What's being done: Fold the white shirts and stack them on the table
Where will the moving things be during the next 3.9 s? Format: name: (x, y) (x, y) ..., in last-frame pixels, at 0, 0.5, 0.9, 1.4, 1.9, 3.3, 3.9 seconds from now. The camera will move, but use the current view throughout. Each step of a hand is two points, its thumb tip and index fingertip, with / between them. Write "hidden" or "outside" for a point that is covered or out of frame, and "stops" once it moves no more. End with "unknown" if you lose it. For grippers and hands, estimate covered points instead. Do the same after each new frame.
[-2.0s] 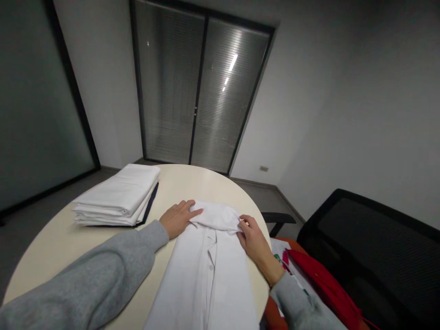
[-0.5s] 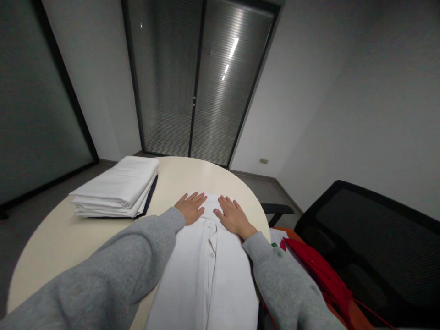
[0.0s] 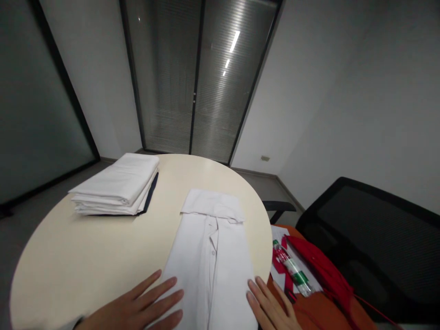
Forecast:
white button-up shirt: (210, 257) (207, 276) (206, 252) (205, 252) (209, 242) (210, 249) (212, 246)
left hand: outside/(183, 325) outside (182, 242)/(185, 219) (174, 234)/(179, 216) (227, 326)/(241, 270) (215, 282)/(225, 249) (215, 283)/(222, 252)
right hand: (261, 323)/(245, 302) (253, 309)/(245, 308) (243, 262)/(247, 243) (248, 265)/(242, 258) (215, 210)/(215, 196) (252, 242)/(239, 239) (243, 238)/(237, 231)

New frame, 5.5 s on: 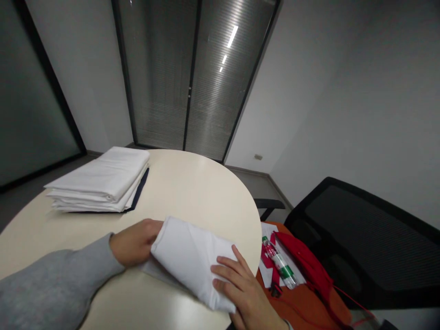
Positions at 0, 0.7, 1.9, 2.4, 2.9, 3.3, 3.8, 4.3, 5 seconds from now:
white button-up shirt: (196, 259) (199, 257) (224, 207) (232, 185) (226, 187) stops
folded white shirt: (102, 173) (102, 173) (102, 173) (102, 173) (102, 173) (104, 171) (106, 165) (180, 211) (173, 209)
stack of folded shirts: (100, 192) (100, 192) (100, 192) (100, 192) (100, 192) (100, 192) (100, 192) (100, 192) (96, 174)
right hand: (229, 304)/(214, 288) (180, 281)/(190, 233) (234, 201)/(232, 196) (215, 193)/(218, 192) (217, 183)/(223, 178) (210, 189)/(214, 180) (191, 192)/(197, 177) (206, 204)/(209, 191) (185, 219)/(184, 204)

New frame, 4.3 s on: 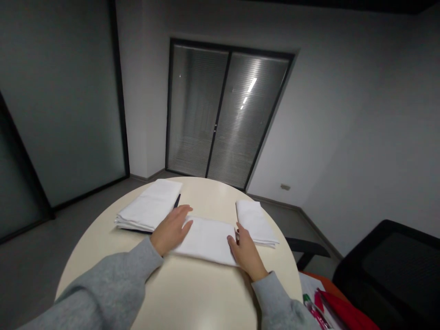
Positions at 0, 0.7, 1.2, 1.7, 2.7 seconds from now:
folded white shirt: (206, 240) (199, 237) (203, 237) (196, 236) (200, 229)
stack of folded shirts: (149, 207) (145, 197) stops
left hand: (191, 219)/(194, 210) (162, 209)/(173, 197) (176, 249)/(188, 240) (202, 191)/(209, 186) (205, 195)/(210, 186)
right hand: (231, 236)/(235, 222) (212, 250)/(210, 233) (221, 246)/(217, 237) (233, 248)/(229, 241) (209, 278)/(207, 265)

